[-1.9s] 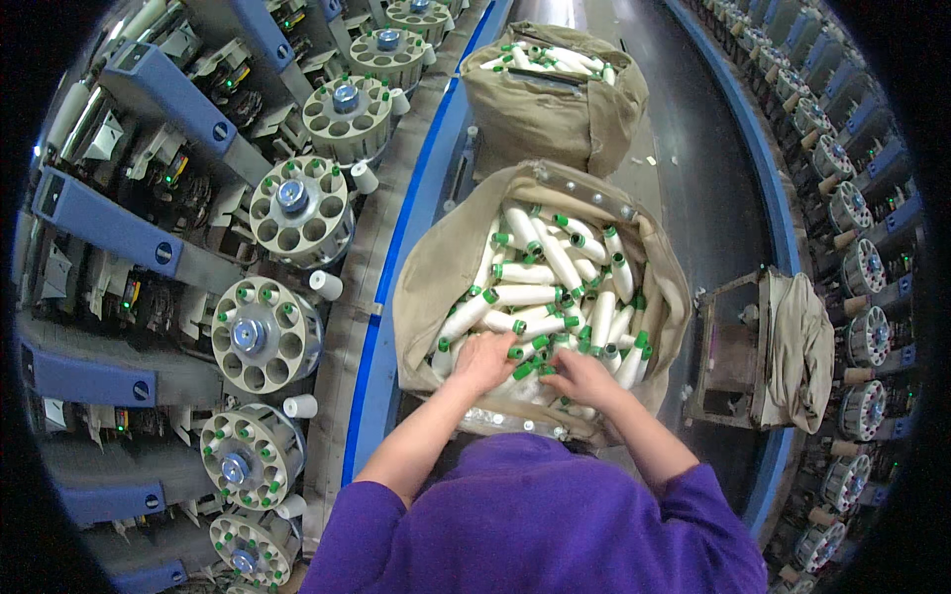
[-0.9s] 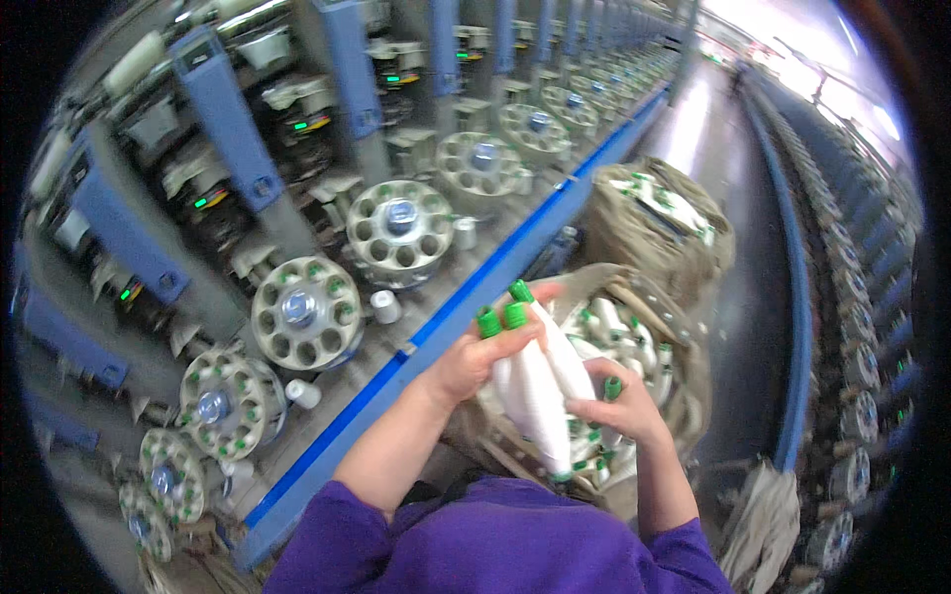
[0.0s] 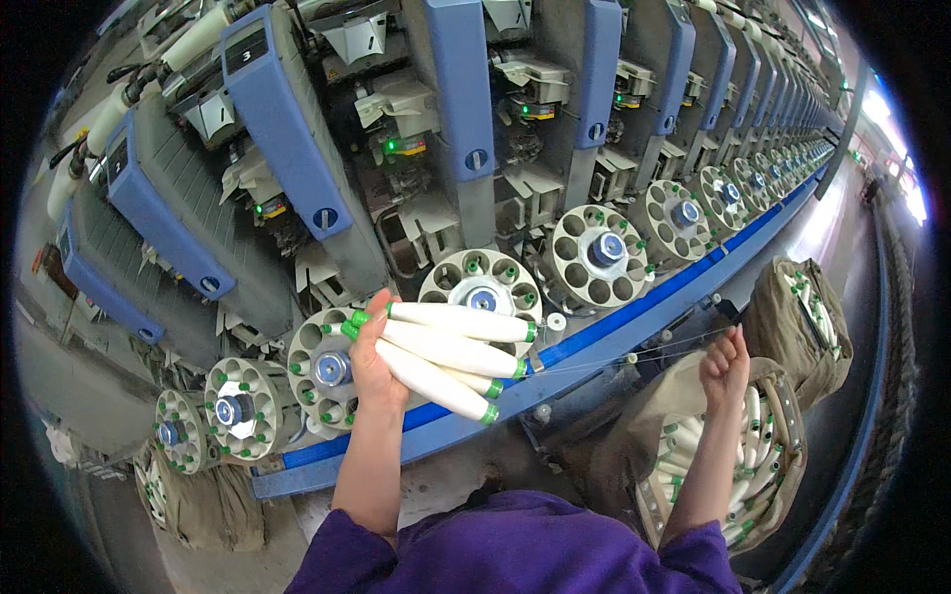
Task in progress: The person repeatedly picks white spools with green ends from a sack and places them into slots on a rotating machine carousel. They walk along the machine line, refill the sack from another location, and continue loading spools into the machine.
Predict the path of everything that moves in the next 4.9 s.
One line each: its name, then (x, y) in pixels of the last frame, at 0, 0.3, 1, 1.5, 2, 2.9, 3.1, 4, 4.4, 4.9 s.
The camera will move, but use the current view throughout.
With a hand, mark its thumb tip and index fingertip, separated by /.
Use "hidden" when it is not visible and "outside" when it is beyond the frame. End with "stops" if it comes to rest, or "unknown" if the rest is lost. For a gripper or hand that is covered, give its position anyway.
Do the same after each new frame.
bunch of white spools with green ends: (443, 353) (422, 350) (418, 363) (423, 360) (411, 365) (460, 349) (430, 367) (481, 347) (475, 349) (467, 352)
left hand: (378, 316)/(386, 292) (365, 319)/(370, 296) (356, 367)/(345, 346) (363, 362)/(351, 344) (354, 361)/(346, 346) (452, 328)/(421, 301) (396, 335)/(355, 305) (472, 322)/(467, 316) (488, 277)/(505, 300) (439, 306)/(429, 294)
right hand: (735, 322)/(721, 326) (505, 317)/(500, 338) (580, 293)/(587, 308) (513, 318)/(510, 328) (582, 271)/(576, 277) (528, 278)/(530, 303) (475, 373)/(473, 377) (571, 279)/(575, 295) (475, 302)/(472, 312) (502, 298)/(498, 287)

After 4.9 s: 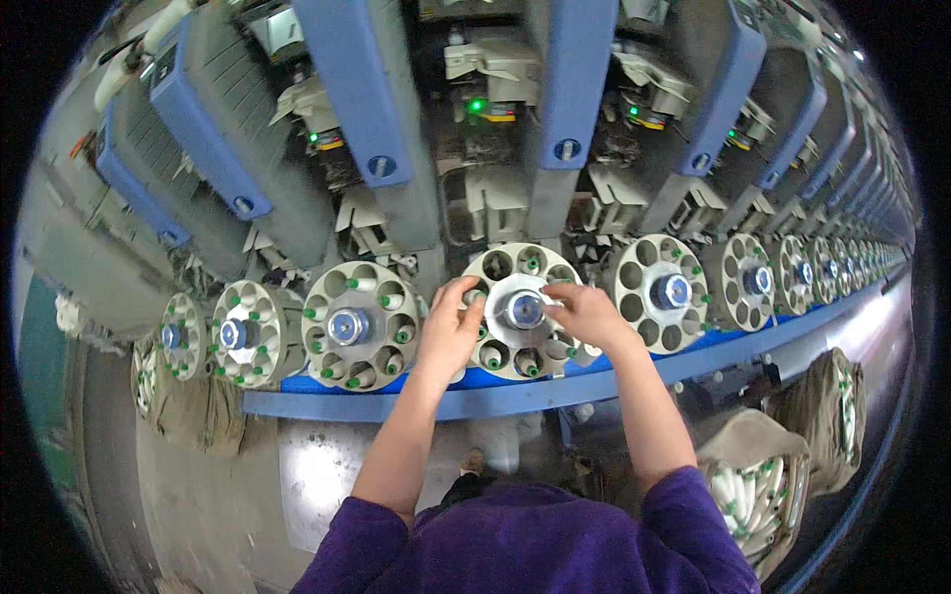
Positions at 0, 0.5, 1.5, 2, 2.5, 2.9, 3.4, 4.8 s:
bunch of white spools with green ends: hidden hidden hidden (759, 494) (646, 387) (778, 501) (688, 419) (655, 356)
left hand: (480, 301)/(473, 283) (585, 407)/(577, 405) (719, 523)/(722, 516) (762, 461)/(758, 464) (626, 347)/(633, 347) (784, 456)/(777, 473) (687, 366)/(696, 361) (600, 329)/(605, 298)
right hand: (549, 311)/(549, 295) (654, 484)/(650, 498) (728, 549)/(739, 551) (788, 497)/(793, 490) (767, 499)/(773, 496) (773, 469)/(752, 462) (693, 426)/(671, 432) (700, 372)/(701, 356)

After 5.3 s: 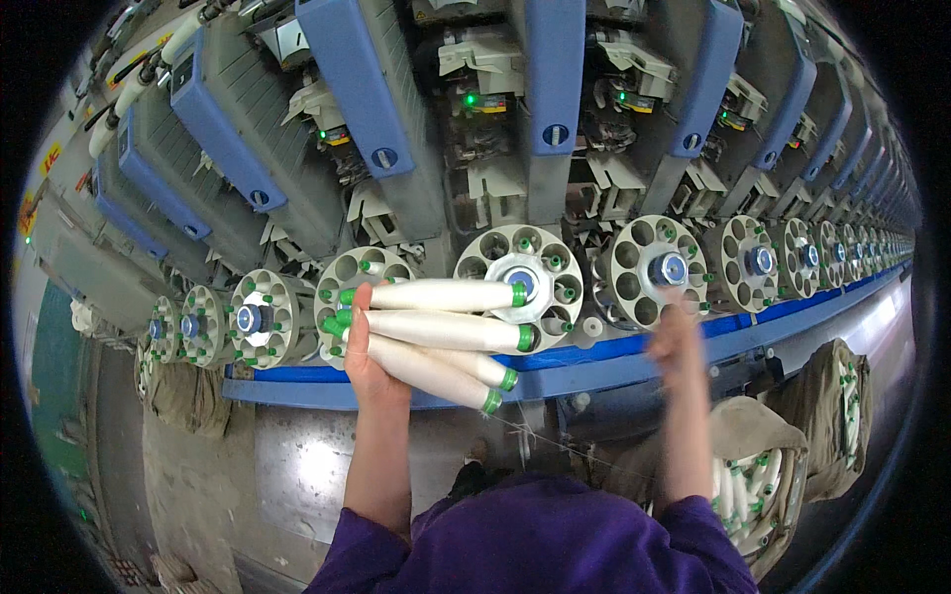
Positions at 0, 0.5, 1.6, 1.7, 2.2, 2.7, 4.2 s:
bunch of white spools with green ends: (437, 339) (391, 319) (482, 324) (482, 324) (482, 324) hidden hidden
left hand: (352, 314)/(367, 282) (303, 322)/(316, 285) (525, 314)/(530, 318) (525, 316)/(537, 339) (462, 291)/(448, 251) (459, 331)/(451, 323) (689, 425)/(692, 420)
right hand: (673, 311)/(664, 317) (715, 295)/(705, 309) (530, 310)/(528, 326) (549, 267)/(543, 279) (518, 285)/(520, 281) (478, 289)/(477, 320) (675, 486)/(673, 479)

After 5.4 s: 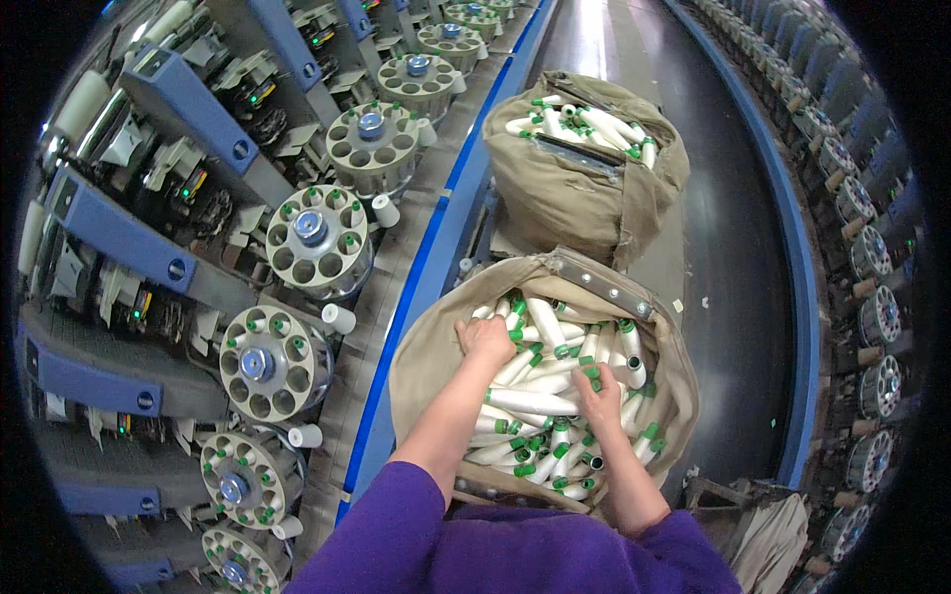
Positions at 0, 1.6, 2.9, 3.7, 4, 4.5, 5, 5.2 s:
bunch of white spools with green ends: hidden (265, 425) (263, 425) (240, 446) (250, 451) (256, 439) (268, 412) (273, 411)
left hand: (507, 347)/(498, 332) (217, 427)/(220, 411) (225, 456)/(220, 437) (214, 476)/(207, 460) (221, 478)/(216, 464) (220, 474)/(215, 456) (252, 403)/(240, 410) (275, 386)/(261, 386)
right hand: (576, 374)/(580, 373) (372, 328)/(370, 318) (327, 363)/(322, 357) (299, 412)/(308, 422) (313, 381)/(324, 385) (297, 398)/(301, 401) (264, 389)/(275, 398) (260, 403)/(273, 409)

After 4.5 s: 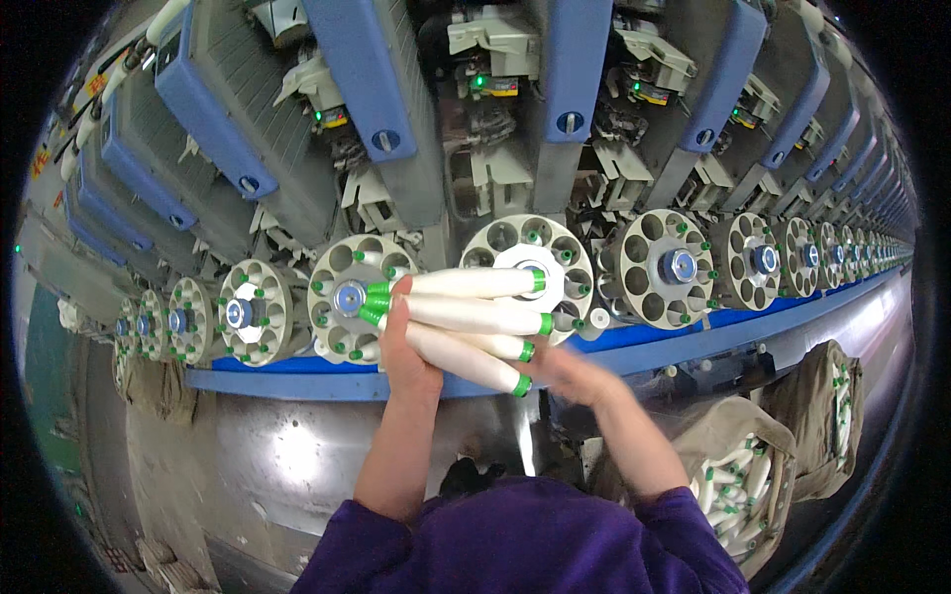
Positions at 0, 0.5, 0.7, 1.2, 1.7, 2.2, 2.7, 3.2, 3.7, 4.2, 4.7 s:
bunch of white spools with green ends: (464, 322) (476, 302) (483, 309) (499, 327) (499, 327) hidden hidden hidden hidden hidden hidden
bunch of white spools with green ends: hidden hidden hidden hidden hidden hidden hidden (698, 458) (691, 457) (695, 461) (658, 432)
left hand: (393, 301)/(406, 277) (483, 284)/(461, 268) (532, 310)/(517, 290) (452, 270)/(454, 272) (584, 380)/(578, 369) (657, 343)/(667, 322) (708, 482)/(706, 474) (746, 455)/(740, 443) (741, 445)/(731, 444) (754, 441)/(747, 434) (703, 385)/(703, 400)
right hand: (561, 362)/(543, 356) (539, 311)/(532, 326) (533, 322)/(529, 336) (523, 273)/(529, 272) (619, 417)/(610, 430) outside (741, 496)/(748, 493) (738, 468)/(734, 459) (743, 476)/(753, 463) (760, 466)/(758, 467) (677, 457)/(662, 457)

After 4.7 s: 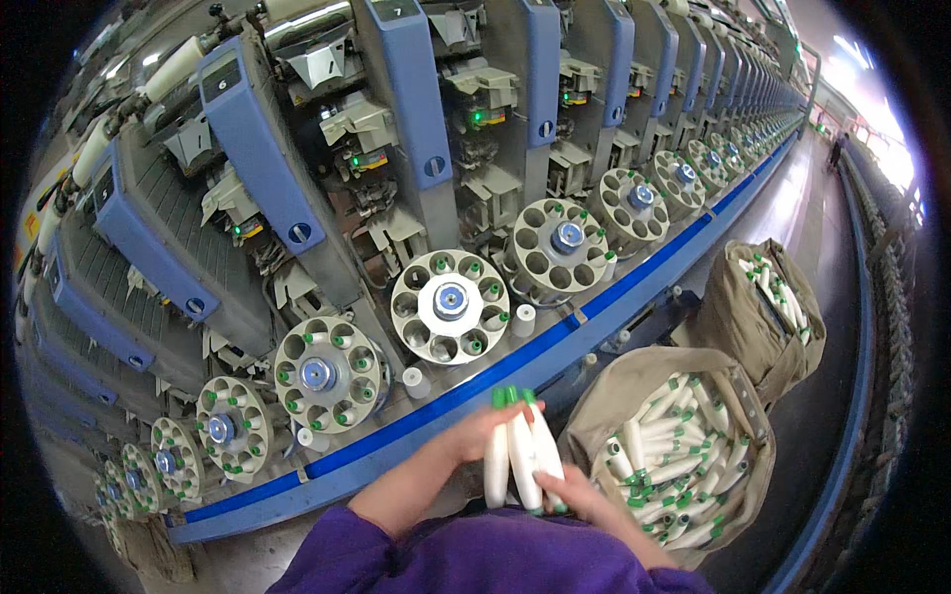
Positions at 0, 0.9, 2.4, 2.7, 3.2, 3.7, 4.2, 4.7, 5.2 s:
bunch of white spools with green ends: (522, 453) (392, 366) (370, 375) (405, 360) (421, 357) (437, 354) hidden hidden hidden
left hand: (519, 401)/(533, 412) (336, 345)/(354, 339) (327, 349)/(310, 338) (376, 333)/(372, 324) (369, 297)/(385, 323) (396, 344)/(382, 319) (450, 299)/(439, 276) (673, 402)/(675, 397) (675, 426)/(685, 391)
right hand: (537, 474)/(532, 476) (478, 359)/(480, 374) (484, 359)/(491, 372) (499, 303)/(507, 319) (436, 312)/(434, 322) (466, 271)/(466, 267) (521, 397)/(521, 396) (737, 441)/(733, 444) (710, 404)/(728, 415)

